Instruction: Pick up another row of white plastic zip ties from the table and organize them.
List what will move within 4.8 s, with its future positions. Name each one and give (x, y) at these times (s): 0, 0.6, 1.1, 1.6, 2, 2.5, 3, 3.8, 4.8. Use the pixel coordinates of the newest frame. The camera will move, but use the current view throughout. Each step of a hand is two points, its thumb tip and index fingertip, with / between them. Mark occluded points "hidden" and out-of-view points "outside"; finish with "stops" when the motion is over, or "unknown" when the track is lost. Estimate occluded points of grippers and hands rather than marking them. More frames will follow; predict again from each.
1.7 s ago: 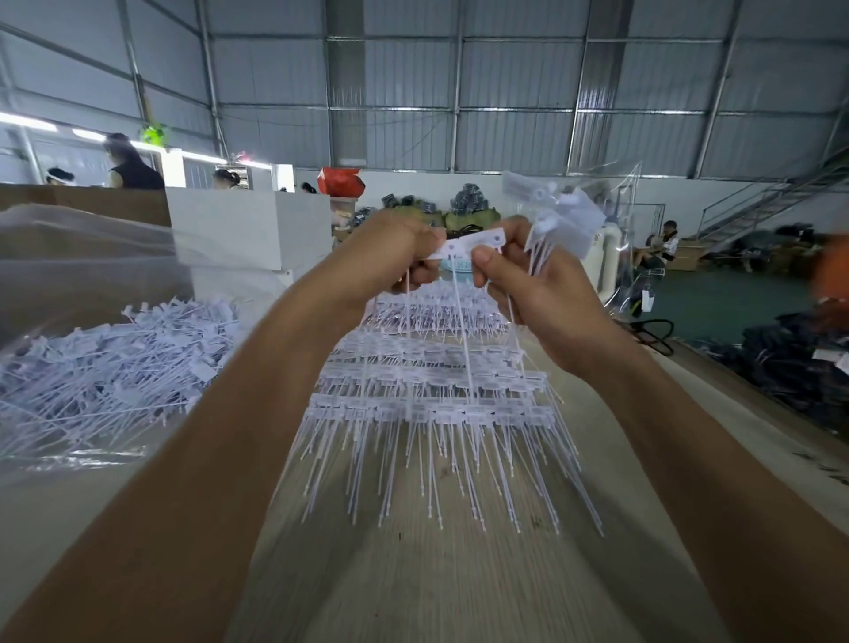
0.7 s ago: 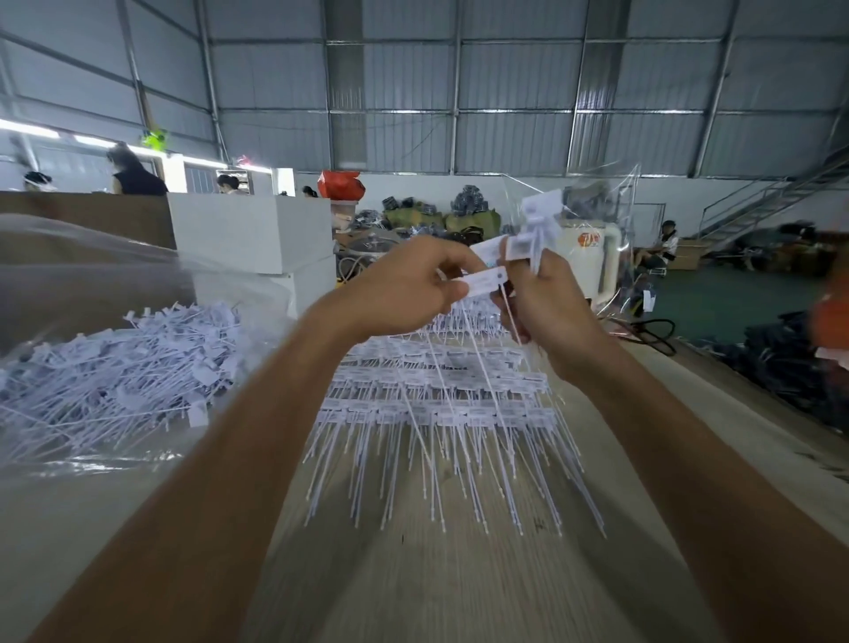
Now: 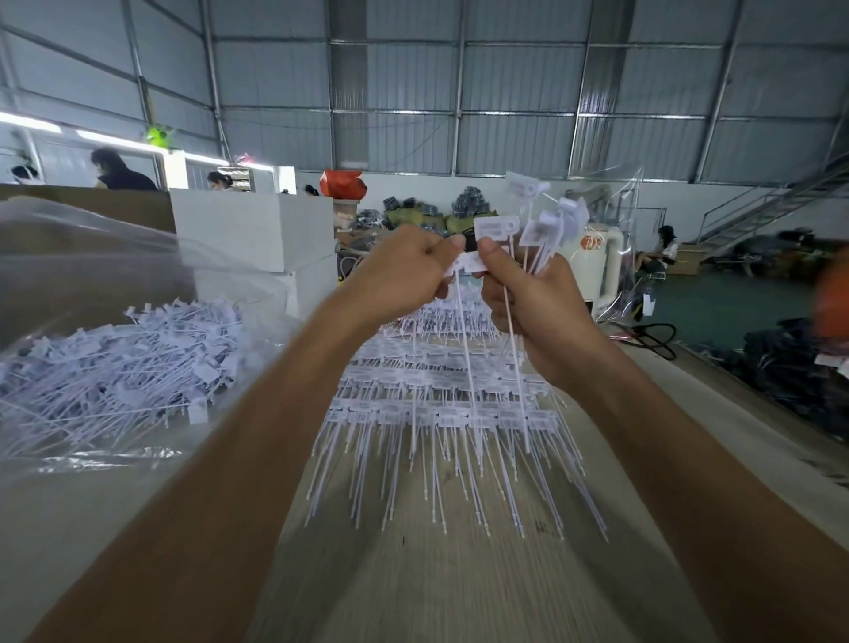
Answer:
bunch of white zip ties: (515, 249) (503, 251) (530, 251) (529, 253) (467, 263) (520, 255) (527, 253) (494, 255) (525, 250)
left hand: (461, 234)/(447, 281) (465, 236)/(458, 281) (461, 261)/(448, 264) (453, 246)/(436, 246) (419, 260)/(423, 261) (467, 269)/(471, 274) (462, 249)/(450, 272) (454, 246)/(440, 272) (457, 242)/(449, 267)
right hand: (481, 240)/(490, 267) (491, 254)/(480, 251) (500, 252)/(499, 284) (488, 263)/(488, 301) (450, 269)/(463, 325) (513, 242)/(499, 265) (493, 256)/(502, 281) (476, 261)/(474, 279) (484, 242)/(484, 279)

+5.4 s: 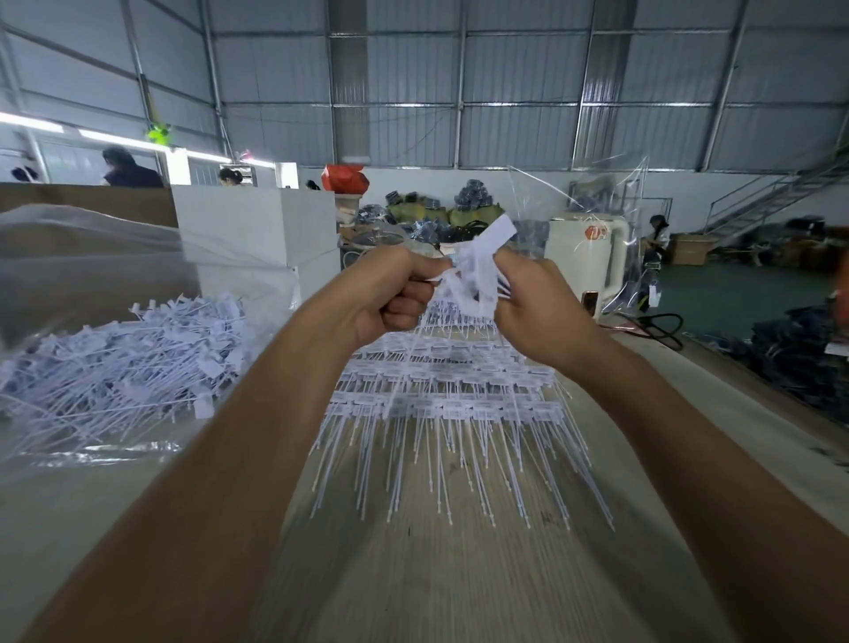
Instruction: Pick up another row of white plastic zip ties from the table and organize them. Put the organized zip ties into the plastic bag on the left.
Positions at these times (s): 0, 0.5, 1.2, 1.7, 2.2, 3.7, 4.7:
bunch of white zip ties: (478, 268) (458, 306) (496, 253) (551, 238) (574, 230) (132, 328) hidden
row of white zip ties: (438, 408) (438, 408) (438, 408) (438, 408) (438, 408) (420, 406) (429, 404)
clear plastic bag of zip ties: (126, 350) (126, 350) (126, 350) (126, 350) (126, 350) (143, 363) (138, 345)
left hand: (437, 276)/(433, 275) (440, 276)/(429, 285) (456, 247)/(456, 249) (525, 243)/(531, 308) (525, 247)/(518, 318) (153, 336)/(134, 331) (219, 265)/(226, 232)
right hand: (486, 291)/(478, 283) (492, 297)/(467, 272) (469, 250)/(462, 270) (521, 221)/(507, 242) (539, 222)/(516, 251) (448, 415)/(435, 402) (465, 409)/(453, 396)

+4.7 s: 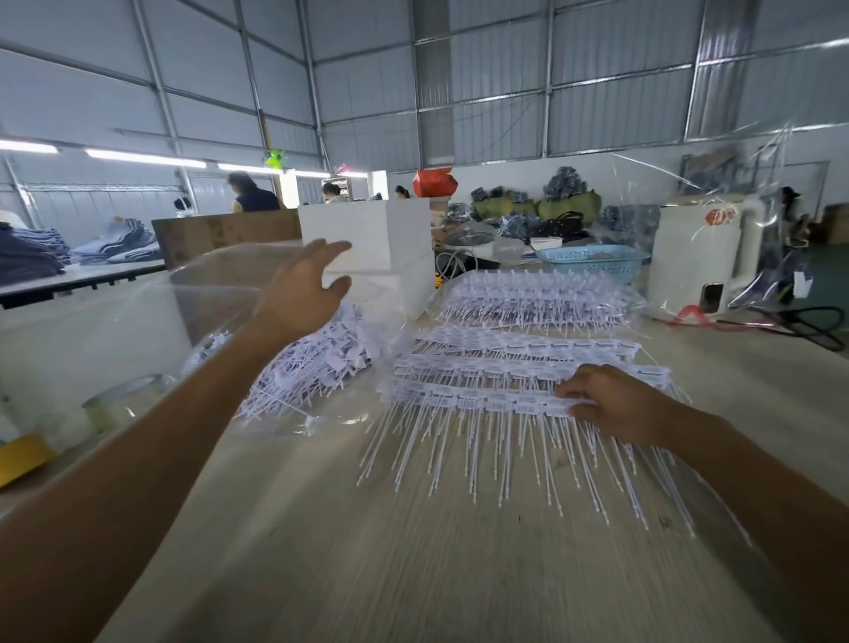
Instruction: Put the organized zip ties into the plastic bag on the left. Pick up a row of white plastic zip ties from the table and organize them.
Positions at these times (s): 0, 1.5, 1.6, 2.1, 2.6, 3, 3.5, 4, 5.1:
row of white zip ties: (531, 403) (541, 391) (542, 388) (531, 384) (570, 350) (636, 295) (541, 354) (525, 418) (548, 381)
clear plastic bag of zip ties: (295, 345) (305, 346) (299, 347) (285, 332) (294, 369) stops
left hand: (346, 277)/(350, 247) (359, 246)/(344, 209) (352, 260)/(351, 202) (299, 198)/(286, 208) (523, 297)/(522, 278) (616, 262)/(599, 299) (498, 330)/(483, 354) (611, 402)/(593, 416) (601, 320)/(585, 345)
right hand: (568, 409)/(555, 396) (558, 372)/(583, 390) (557, 368)/(584, 388) (544, 373)/(573, 388) (593, 322)/(627, 341) (704, 272)/(680, 283) (677, 402)/(657, 401) (621, 407)/(621, 416) (625, 337)/(609, 336)

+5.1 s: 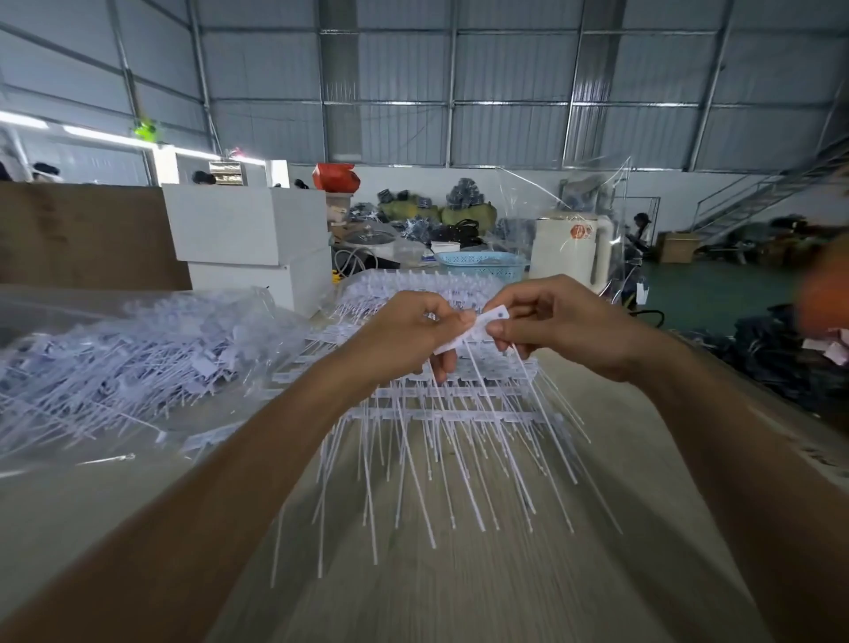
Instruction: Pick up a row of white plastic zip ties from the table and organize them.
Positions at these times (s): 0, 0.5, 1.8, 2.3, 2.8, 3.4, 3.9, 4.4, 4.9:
row of white zip ties: (424, 371) (423, 374) (429, 364) (434, 347) (424, 336) (441, 369) (443, 344) (446, 328) (442, 326)
left hand: (473, 312)/(460, 336) (458, 341)/(452, 364) (461, 329)/(463, 324) (456, 301)/(456, 343) (445, 300)/(430, 331) (466, 331)/(490, 343) (457, 319)/(466, 317) (456, 296)/(447, 328) (452, 300)/(453, 326)
right hand: (491, 327)/(480, 327) (481, 361)/(482, 356) (485, 287)/(477, 327) (481, 314)/(479, 330) (464, 302)/(466, 309) (509, 288)/(500, 297) (476, 290)/(497, 338) (473, 301)/(481, 314) (478, 303)/(473, 308)

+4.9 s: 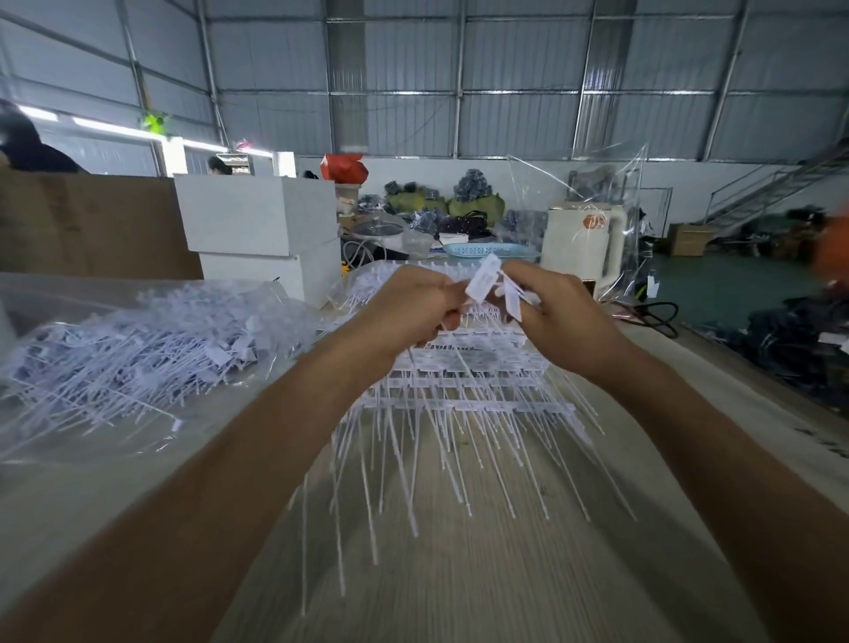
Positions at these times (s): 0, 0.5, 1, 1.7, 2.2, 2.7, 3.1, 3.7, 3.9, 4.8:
row of white zip ties: (458, 318) (470, 335) (480, 361) (476, 350) (469, 338) (461, 319) (466, 295) (459, 311) (461, 321) (477, 300)
left hand: (467, 292)/(468, 318) (478, 309)/(492, 313) (523, 342)/(514, 361) (482, 349)/(490, 347) (479, 314)/(491, 321) (459, 307)/(453, 309) (456, 277)/(450, 307) (467, 293)/(476, 317) (474, 299)/(496, 303) (468, 289)/(462, 317)
right hand: (494, 295)/(490, 300) (525, 292)/(526, 306) (501, 261)/(498, 270) (542, 224)/(523, 283) (517, 255)/(507, 296) (477, 308)/(490, 323) (488, 279)/(485, 290) (526, 243)/(522, 233) (515, 256)/(508, 279) (500, 271)/(519, 291)

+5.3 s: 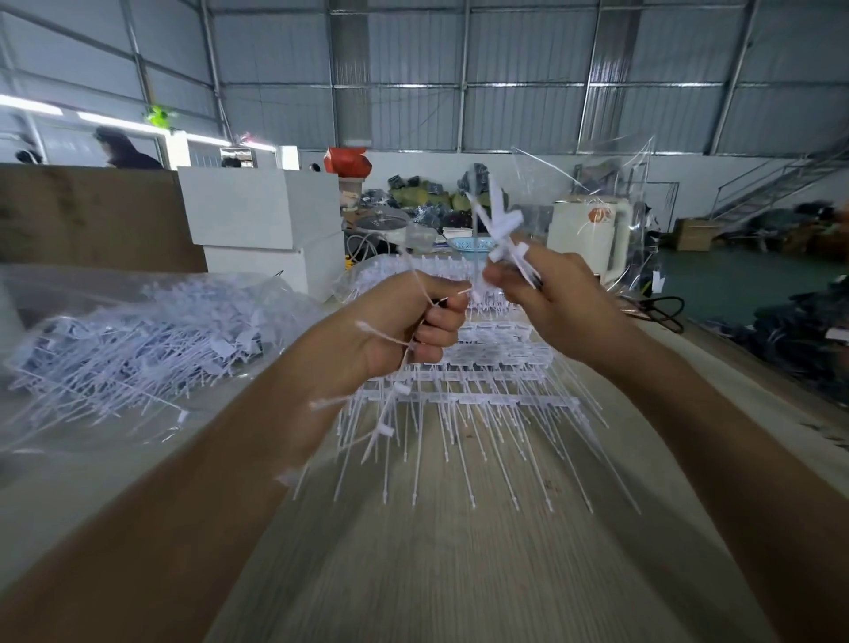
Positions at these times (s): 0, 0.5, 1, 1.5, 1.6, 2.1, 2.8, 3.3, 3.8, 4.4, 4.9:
row of white zip ties: (471, 292) (492, 324) (483, 325) (485, 332) (485, 332) (485, 333) (479, 321) (487, 288) (492, 274) (488, 279) (488, 294)
left hand: (467, 291)/(451, 303) (506, 308)/(485, 344) (481, 316)/(482, 342) (485, 313)/(483, 341) (484, 314)/(482, 341) (481, 315)/(477, 342) (463, 324)/(471, 322) (465, 268)/(455, 303) (461, 267)/(450, 291) (460, 272)/(444, 308) (460, 293)/(436, 318)
right hand: (491, 271)/(489, 280) (538, 271)/(527, 276) (510, 292)/(506, 272) (509, 315)/(514, 284) (503, 317)/(508, 280) (495, 341)/(495, 334) (474, 283)/(479, 312) (485, 297)/(502, 315) (500, 276)/(490, 268) (506, 281)/(494, 298) (520, 295)/(504, 310)

